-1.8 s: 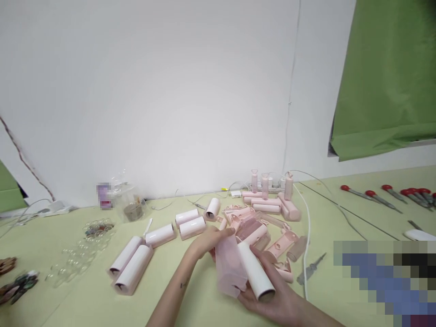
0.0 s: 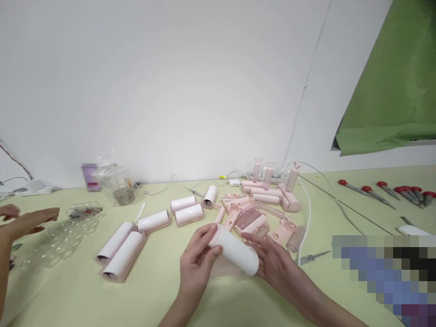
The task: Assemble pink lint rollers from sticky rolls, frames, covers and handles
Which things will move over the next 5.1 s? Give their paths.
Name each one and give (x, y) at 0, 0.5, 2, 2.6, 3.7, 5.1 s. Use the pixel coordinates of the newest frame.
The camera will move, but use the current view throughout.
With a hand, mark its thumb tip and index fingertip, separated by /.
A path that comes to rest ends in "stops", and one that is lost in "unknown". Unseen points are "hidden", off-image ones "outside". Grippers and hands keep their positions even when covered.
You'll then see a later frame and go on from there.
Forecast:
white sticky roll: (235, 251) (249, 270) (259, 256) (270, 251) (246, 296) (259, 278)
pink roller frame: (231, 220) (231, 220) (231, 220) (216, 232) (234, 287) (242, 268)
round pink end cap: (215, 235) (250, 286) (259, 275) (270, 276) outside hidden
left hand: (220, 247)/(220, 229) (242, 295)/(256, 277) (225, 226)/(226, 225) (220, 227)/(219, 208) (228, 254)/(228, 239) (239, 265)/(250, 279)
right hand: (265, 236)/(241, 235) (262, 266)/(243, 236) (255, 278)/(257, 228) (263, 280)/(264, 220) outside/(244, 254) (264, 251)/(246, 242)

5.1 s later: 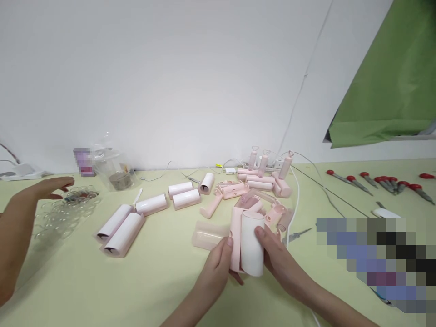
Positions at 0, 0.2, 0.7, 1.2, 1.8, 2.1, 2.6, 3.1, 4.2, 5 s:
white sticky roll: (252, 243) (252, 240) (250, 238) (247, 248) (244, 250) (229, 254) (241, 275) (236, 271) (227, 246) (217, 248)
translucent pink cover: (210, 237) (210, 237) (210, 237) (210, 237) (210, 237) (210, 237) (210, 237) (210, 237) (210, 237) (217, 253)
pink roller frame: (236, 240) (236, 239) (231, 240) (231, 241) (250, 262) (242, 268) (260, 287) (254, 282) (241, 247) (214, 235)
left hand: (234, 238)/(243, 250) (243, 245)/(245, 236) (237, 241)/(239, 227) (246, 254)/(246, 241) (261, 252)/(254, 235) (250, 261)/(248, 244) (254, 313)/(261, 275) (242, 308)/(257, 271) (234, 259)/(231, 222) (208, 253)/(208, 223)
right hand: (257, 225)/(241, 219) (256, 223)/(246, 212) (257, 221)/(247, 212) (257, 230)/(250, 222) (246, 225)/(244, 225) (257, 254)/(245, 233) (279, 288)/(268, 271) (279, 279)/(264, 274) (243, 239)/(236, 229) (212, 232)/(209, 224)

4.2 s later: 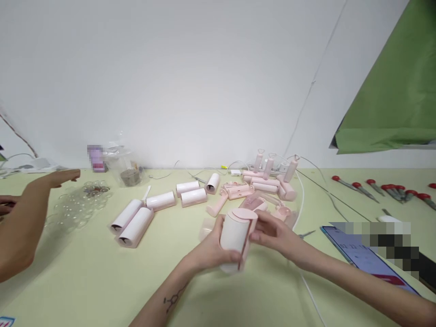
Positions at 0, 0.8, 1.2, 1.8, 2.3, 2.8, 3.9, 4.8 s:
white sticky roll: (234, 241) (222, 245) (226, 246) stops
translucent pink cover: (211, 231) (222, 249) (226, 249) (227, 249) stops
pink roller frame: (247, 242) (220, 232) (226, 234) (227, 234) (227, 234) (227, 234) (228, 234) (224, 237)
pink roller handle: hidden hidden (240, 192) (232, 195) (235, 202) (229, 216) (226, 219) (227, 220)
left hand: (242, 250)/(237, 219) (214, 248)/(214, 220) (216, 249)/(215, 219) (216, 251)/(215, 227) (217, 251)/(214, 223) (218, 250)/(214, 227) (218, 250)/(214, 230) unknown
right hand: (250, 234)/(243, 225) (219, 228)/(215, 221) (256, 197)/(249, 199) (238, 200)/(238, 197) (234, 201)/(231, 197) (233, 214)/(229, 211) (231, 222)/(229, 218) (224, 202)/(216, 202)

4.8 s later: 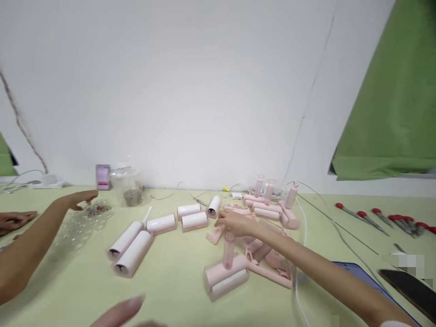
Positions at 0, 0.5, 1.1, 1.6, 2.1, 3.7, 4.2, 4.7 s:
white sticky roll: (229, 283) (229, 283) (229, 291) (229, 289) (227, 289) hidden hidden (233, 292)
pink roller frame: (226, 270) (226, 270) (234, 274) (233, 272) (230, 275) hidden hidden (239, 280)
pink roller handle: (229, 250) (229, 250) (227, 248) (226, 247) (228, 250) (229, 261) (230, 259) (231, 257)
pink handle cap with loop: hidden hidden hidden hidden (229, 193) (230, 240) stops
right hand: (226, 228)/(218, 228) (254, 214)/(251, 216) (245, 212)/(244, 209) (231, 202)/(231, 199) (224, 194)/(223, 196) (216, 245)/(202, 247) unknown

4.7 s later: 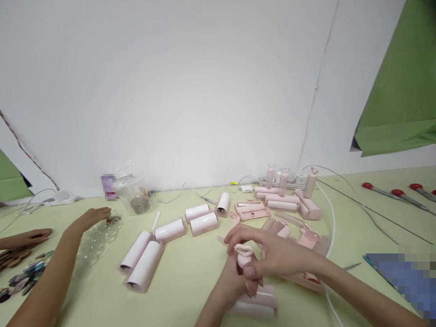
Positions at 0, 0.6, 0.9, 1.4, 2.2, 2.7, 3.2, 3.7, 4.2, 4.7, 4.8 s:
white sticky roll: (253, 308) (239, 206) (243, 196) stops
translucent pink cover: (254, 313) (239, 212) (243, 199) stops
pink roller frame: (259, 294) (241, 196) (243, 188) stops
pink roller handle: (247, 271) (245, 180) (240, 176) (239, 180) (240, 177) stops
pink handle cap with loop: (244, 253) (249, 163) (238, 165) stops
white sticky roll: (145, 264) (150, 255) (150, 258) (151, 260) (262, 272) (267, 276) (274, 283) (271, 310) (264, 298) (249, 268) (250, 270)
translucent pink cover: (150, 272) (152, 269) (153, 268) (154, 269) (246, 272) (216, 245) (207, 262) stops
round pink end cap: hidden hidden hidden hidden hidden (253, 275) (259, 278) (251, 268) (245, 263) (237, 262) (244, 269)
right hand: (241, 273)/(230, 253) (243, 173)/(240, 168) (233, 168)/(232, 164) (234, 170)/(234, 164) (266, 245)/(249, 255) (262, 250)/(249, 256) (267, 255)/(254, 262) (254, 274)/(249, 310) (261, 263)/(250, 289) (270, 254)/(253, 246) (270, 254)/(253, 246)

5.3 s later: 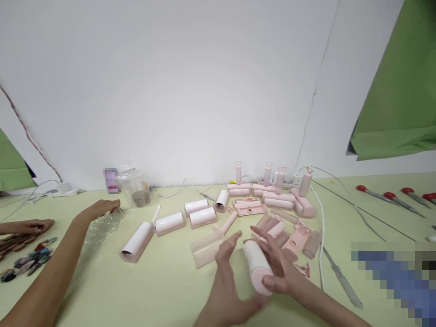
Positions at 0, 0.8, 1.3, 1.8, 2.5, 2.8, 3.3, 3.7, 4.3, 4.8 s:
white sticky roll: (258, 265) (223, 253) (221, 252) (225, 256) (231, 259) (238, 266) (251, 288) (251, 289) (246, 269) (237, 245)
translucent pink cover: (206, 250) (206, 250) (206, 250) (206, 250) (206, 250) (206, 250) (206, 250) (206, 250) (206, 250) (219, 258)
pink roller frame: (250, 209) (242, 209) (258, 229) (254, 241) (248, 258) (252, 267) (264, 306) (265, 306) (259, 271) (234, 229)
round pink end cap: (263, 282) (225, 280) hidden hidden hidden hidden hidden hidden hidden hidden
left hand: (257, 284)/(236, 240) (218, 233)/(221, 229) (218, 235)/(211, 226) (218, 237)/(215, 230) (233, 243)/(221, 230) (258, 276)/(236, 233) outside/(261, 275) outside/(261, 282) (259, 294)/(250, 251) (208, 272)/(200, 241)
right hand: (260, 281)/(250, 230) (240, 208)/(242, 210) (247, 205)/(248, 217) unknown

